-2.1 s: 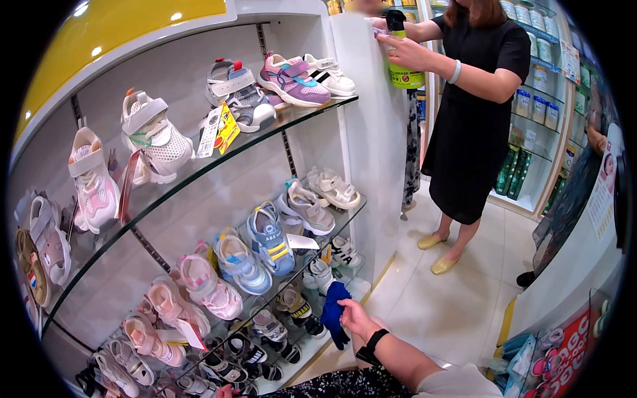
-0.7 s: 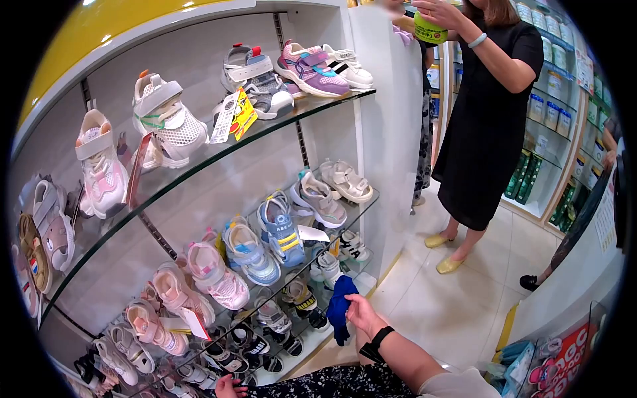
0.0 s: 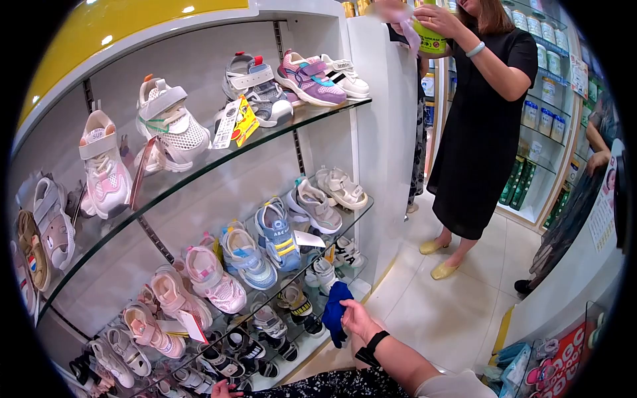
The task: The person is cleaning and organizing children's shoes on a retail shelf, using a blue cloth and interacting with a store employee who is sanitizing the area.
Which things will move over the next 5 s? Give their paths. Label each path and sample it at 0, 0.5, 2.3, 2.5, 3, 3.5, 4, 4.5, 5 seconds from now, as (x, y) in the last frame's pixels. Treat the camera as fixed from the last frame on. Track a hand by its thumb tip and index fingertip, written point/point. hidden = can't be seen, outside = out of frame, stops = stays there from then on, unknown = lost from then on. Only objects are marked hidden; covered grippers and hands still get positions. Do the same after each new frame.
dark blue cloth: (335, 310) (333, 314) hidden hidden hidden (368, 285) (385, 310) (381, 299) (386, 302)

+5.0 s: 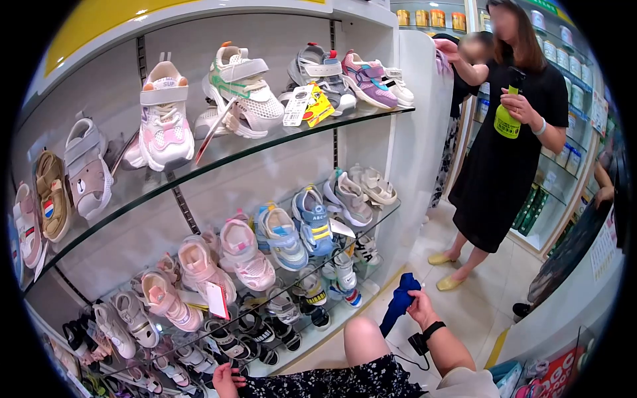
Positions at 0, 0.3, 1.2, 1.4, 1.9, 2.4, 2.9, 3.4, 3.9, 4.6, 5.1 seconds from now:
dark blue cloth: (400, 299) (402, 300) (403, 301) (405, 301) (404, 307) (408, 308) (354, 292) (306, 348) (310, 354) (307, 354) (302, 349)
left hand: (228, 368)/(231, 366) (229, 368)/(231, 365) (226, 369)/(229, 366) (229, 368)/(231, 365) (226, 371)/(229, 368) (248, 362)/(250, 358) (327, 341)/(320, 323) (308, 348)/(306, 335) (309, 358)/(308, 347) (305, 356)/(305, 347) (299, 351)/(299, 342)
right hand: (409, 293)/(409, 283) (412, 293)/(412, 283) (414, 292)/(412, 283) (415, 295)/(415, 285) (414, 300)/(414, 289) (419, 300)/(419, 284) (370, 280)/(365, 264) (321, 347)/(303, 338) (315, 252)/(330, 220) (332, 241)/(336, 217) (344, 253)/(349, 236)

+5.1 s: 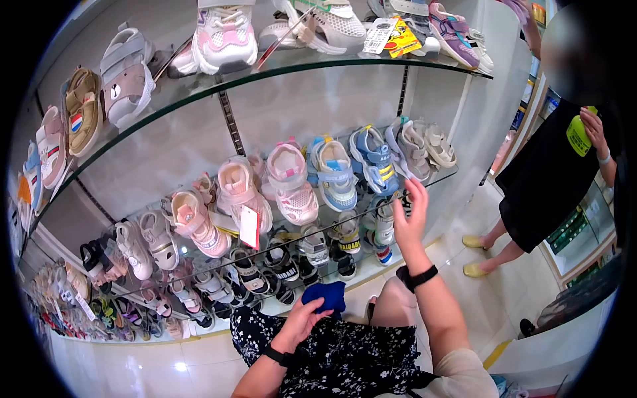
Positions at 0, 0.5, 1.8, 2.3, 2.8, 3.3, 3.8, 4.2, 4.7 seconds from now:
dark blue cloth: (324, 297) (320, 292) (325, 293) (344, 294) (366, 289) (366, 300) (363, 306) (362, 299) (368, 298)
left hand: (321, 298)/(323, 289) (310, 294)/(314, 277) (314, 291)/(319, 289) (338, 294)/(339, 282) (347, 289)/(345, 277) (362, 305)/(355, 287) (359, 305)/(354, 290) (360, 304)/(357, 285) (359, 300)/(351, 281)
right hand: (396, 205)/(405, 188) (342, 283)/(335, 266) (319, 302)/(319, 293) (353, 288)/(350, 279) (384, 277)/(384, 270) (372, 281)/(370, 274) (365, 293)/(365, 284) (365, 295)/(361, 284) (369, 300)/(364, 269)

